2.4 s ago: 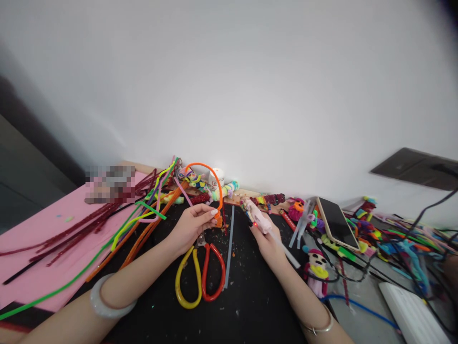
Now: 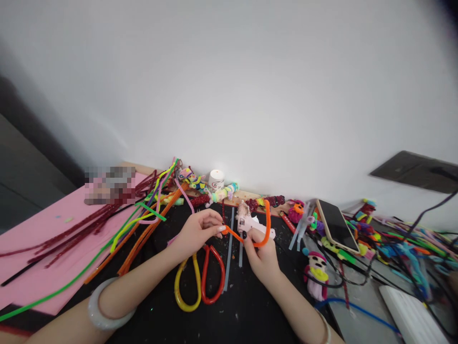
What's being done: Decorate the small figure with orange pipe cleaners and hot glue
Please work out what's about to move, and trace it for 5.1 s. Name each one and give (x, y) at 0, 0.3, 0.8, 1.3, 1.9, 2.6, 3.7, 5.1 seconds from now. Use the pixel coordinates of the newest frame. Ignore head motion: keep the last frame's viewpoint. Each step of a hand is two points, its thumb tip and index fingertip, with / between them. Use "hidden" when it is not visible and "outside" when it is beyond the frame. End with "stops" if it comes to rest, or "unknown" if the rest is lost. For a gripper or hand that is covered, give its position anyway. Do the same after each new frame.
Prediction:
curved orange pipe cleaner: (262, 243) (260, 244) (252, 255) (249, 268) (250, 276) (246, 272) (260, 267) (253, 271)
left hand: (226, 227)/(222, 222) (225, 227)/(221, 222) (225, 227)/(221, 222) (225, 227)/(222, 224) (227, 232)/(225, 228) (226, 232)/(226, 226) (227, 233)/(231, 232) (229, 238)/(232, 233)
right hand: (247, 237)/(250, 249) (244, 239)/(244, 251) (237, 247)/(233, 253) (228, 254)/(228, 253) (228, 253)/(224, 251) (227, 251)/(225, 250) (239, 249)/(238, 256) (229, 254)/(225, 255)

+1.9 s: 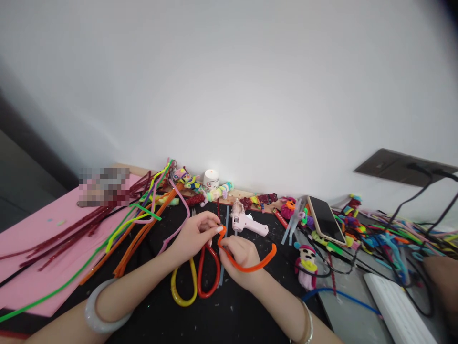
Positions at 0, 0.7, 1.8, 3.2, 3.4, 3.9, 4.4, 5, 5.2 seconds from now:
curved orange pipe cleaner: (243, 269) (239, 266) (253, 260) (246, 264) (247, 264) (250, 265) (253, 263) (254, 258) (255, 258)
left hand: (222, 229)/(219, 225) (221, 229)/(221, 223) (222, 229)/(226, 229) stops
right hand: (222, 249)/(219, 248) (222, 247)/(219, 247) (234, 244)/(232, 251) (223, 249)/(220, 251) (224, 249)/(219, 251) (227, 248)/(220, 246) (232, 243)/(225, 240) (234, 240)/(229, 239) (234, 240)/(230, 239)

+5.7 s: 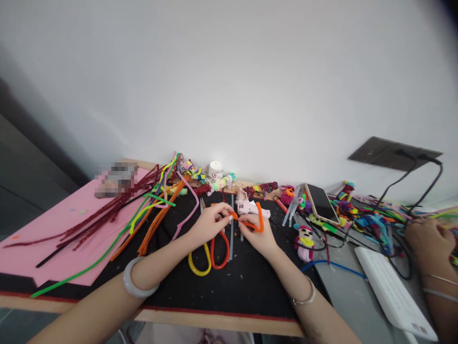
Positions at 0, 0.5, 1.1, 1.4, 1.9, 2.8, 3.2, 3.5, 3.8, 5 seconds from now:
curved orange pipe cleaner: (260, 228) (257, 219) (253, 205) (252, 201) (252, 197) (232, 180) (224, 178) (218, 179) stops
pale pink hot glue gun: (246, 204) (246, 204) (246, 204) (246, 204) (246, 204) (247, 206) (246, 206) (255, 201) (257, 204) (253, 207)
left hand: (232, 217)/(234, 214) (233, 218)/(231, 218) (234, 218)/(234, 214) (234, 219)/(235, 215) (236, 224)/(235, 225) (231, 211)/(229, 207) (225, 204)/(223, 200) (224, 204)/(221, 199) (223, 203)/(221, 197) (225, 205)/(224, 201)
right hand: (241, 223)/(237, 223) (243, 220)/(239, 220) (242, 218)/(243, 223) (244, 217)/(244, 224) (248, 214)/(248, 223) (260, 217)/(256, 201) (256, 218)/(256, 203) (254, 210)/(253, 200) (249, 213)/(252, 219) (246, 215)/(246, 221)

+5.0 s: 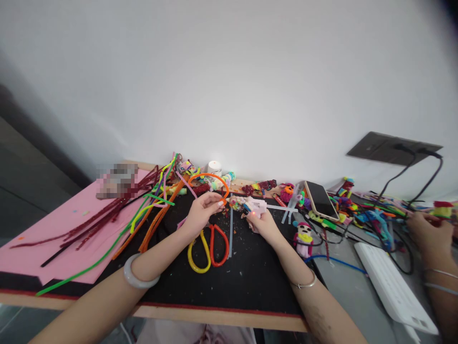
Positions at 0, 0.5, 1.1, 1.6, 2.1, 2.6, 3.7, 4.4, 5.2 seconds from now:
curved orange pipe cleaner: (215, 176) (213, 177) (209, 175) (208, 175) (215, 172) (238, 187) (261, 214) (259, 222) (257, 224)
left hand: (223, 203)/(222, 199) (224, 202)/(220, 197) (222, 200)/(217, 196) (221, 199)/(217, 195) (220, 200)/(219, 197) (228, 212)/(231, 211) (230, 210)/(227, 202) stops
right hand: (245, 213)/(245, 219) (246, 213)/(247, 221) (245, 215)/(249, 221) (243, 218)/(245, 220) (251, 212)/(252, 198) (246, 213)/(248, 200) (244, 218)/(244, 223) (240, 223)/(237, 225) (237, 225)/(232, 227)

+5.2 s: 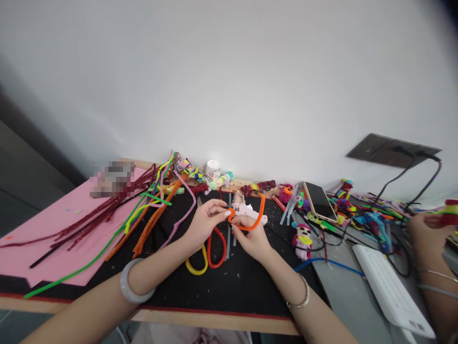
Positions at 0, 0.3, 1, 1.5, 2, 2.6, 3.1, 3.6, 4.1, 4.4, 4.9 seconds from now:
curved orange pipe cleaner: (255, 226) (256, 226) (257, 222) (254, 224) (252, 226) (253, 227) (256, 222) (261, 220) (265, 220) stops
right hand: (235, 225)/(230, 227) (236, 224)/(230, 226) (236, 223)/(231, 220) (236, 222)/(230, 220) (236, 223)/(229, 222) (235, 224)/(229, 221) (235, 221)/(232, 224) (234, 221)/(232, 223) (236, 219)/(235, 220) (237, 219)/(238, 215) (237, 219)/(235, 215)

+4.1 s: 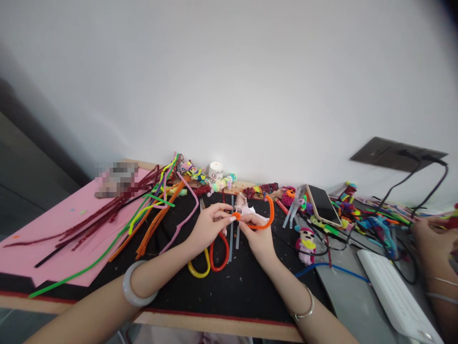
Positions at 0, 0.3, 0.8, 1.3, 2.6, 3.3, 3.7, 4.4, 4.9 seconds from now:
curved orange pipe cleaner: (268, 224) (270, 223) (270, 221) (269, 218) (262, 217) stops
left hand: (235, 218)/(233, 210) (235, 217)/(233, 209) (234, 218)/(233, 208) (235, 218)/(234, 209) (229, 222)/(236, 217) stops

